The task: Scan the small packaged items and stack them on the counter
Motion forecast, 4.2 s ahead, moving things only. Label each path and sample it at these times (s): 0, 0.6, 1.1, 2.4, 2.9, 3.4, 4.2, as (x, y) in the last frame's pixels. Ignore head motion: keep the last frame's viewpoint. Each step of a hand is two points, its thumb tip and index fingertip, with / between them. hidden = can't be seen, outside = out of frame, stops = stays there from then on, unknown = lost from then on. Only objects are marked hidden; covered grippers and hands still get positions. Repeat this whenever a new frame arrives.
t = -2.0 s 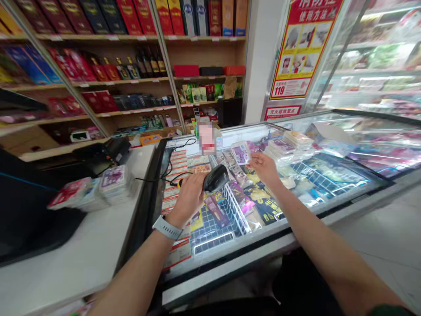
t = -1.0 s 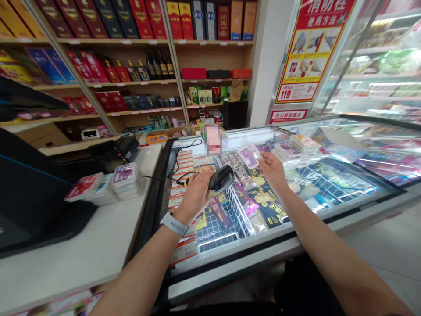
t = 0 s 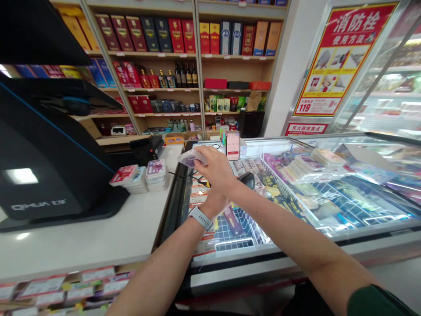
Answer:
small clear pack with purple label: (189, 158) (117, 166) (124, 169) (130, 170) stops
right hand: (198, 160)/(192, 154) (123, 165)/(122, 166) (124, 177)/(122, 178) (252, 160)/(249, 155) (287, 167)/(285, 163) (295, 165)/(296, 159) (304, 173)/(302, 164)

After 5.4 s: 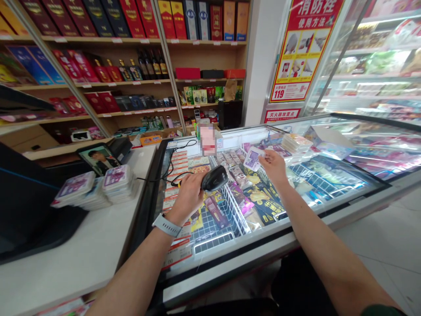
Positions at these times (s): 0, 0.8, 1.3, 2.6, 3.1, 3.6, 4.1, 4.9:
small clear pack with purple label: (253, 158) (249, 157) (248, 154) (244, 155) stops
right hand: (259, 157)/(259, 154) (252, 164)/(253, 156) (249, 160)/(252, 154) (248, 160)/(249, 157) stops

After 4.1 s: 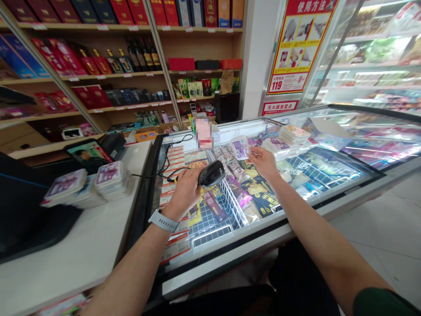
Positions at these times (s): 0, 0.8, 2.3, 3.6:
small clear pack with purple label: (240, 147) (240, 148) (245, 145) (113, 152)
right hand: (245, 154)/(247, 151) (245, 155)/(247, 151) (251, 148)/(253, 147) (133, 155)/(126, 149)

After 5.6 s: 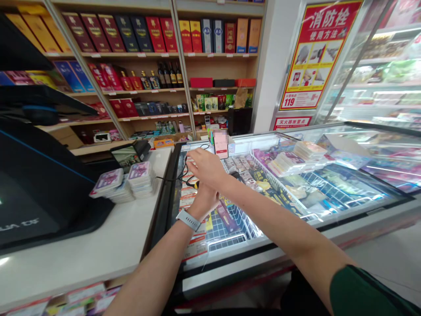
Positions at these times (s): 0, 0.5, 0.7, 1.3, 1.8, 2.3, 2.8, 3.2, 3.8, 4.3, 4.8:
black barcode scanner: (235, 176) (230, 182) (230, 183) (229, 182) stops
small clear pack with purple label: (293, 158) (293, 158) (293, 158) hidden hidden hidden hidden (279, 155) (275, 158) (264, 160) (258, 168)
right hand: (189, 161)/(187, 158) (248, 159)/(244, 157) (255, 163)/(251, 161) (278, 159)/(276, 156) (281, 165)/(288, 156) (284, 166)/(284, 157) (284, 166)/(283, 156) (281, 160)/(278, 153) (272, 161)/(273, 156) (268, 163)/(269, 158) (261, 165)/(261, 160)

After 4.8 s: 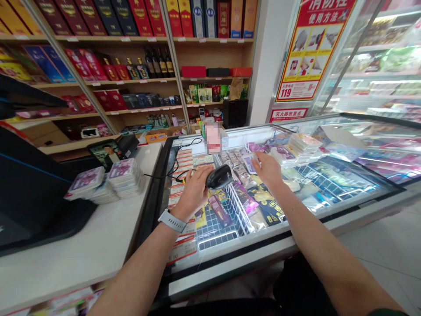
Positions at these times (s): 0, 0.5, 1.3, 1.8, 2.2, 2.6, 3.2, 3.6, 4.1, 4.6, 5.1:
small clear pack with purple label: (251, 163) (249, 161) (246, 160) (247, 160) (246, 160) (245, 158) (244, 151) stops
right hand: (254, 160)/(255, 154) (255, 164)/(255, 151) (257, 167)/(255, 155) (255, 165)/(256, 161) (255, 165)/(254, 162) (255, 162)/(253, 161) (248, 158)/(253, 157) stops

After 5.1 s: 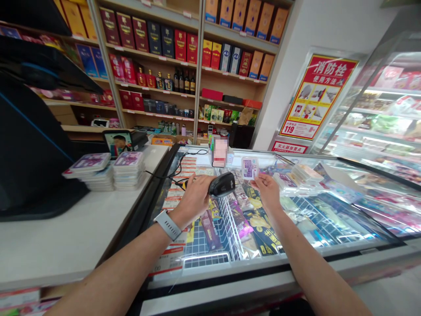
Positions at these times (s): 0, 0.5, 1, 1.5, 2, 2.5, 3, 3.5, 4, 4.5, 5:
small clear pack with purple label: (249, 168) (249, 168) (250, 169) (253, 167) (246, 155) (155, 153) (91, 147) (86, 159) (95, 157) stops
left hand: (204, 193)/(219, 181) (204, 192)/(218, 180) (204, 193)/(218, 181) (204, 193)/(218, 182) (205, 194)/(219, 182) (213, 190)/(218, 184) (214, 193)/(217, 184) (207, 194)/(217, 182) (212, 190)/(217, 181) (203, 194)/(217, 180) (203, 194)/(219, 182)
right hand: (254, 176)/(257, 177) (254, 176)/(257, 177) (254, 176)/(257, 177) (257, 175)/(261, 176) (246, 166)/(255, 163) (163, 157)/(158, 154) (86, 149)/(91, 152) (85, 161)/(90, 163) (126, 158)/(129, 159) (214, 160)/(212, 160) (241, 172)/(239, 173)

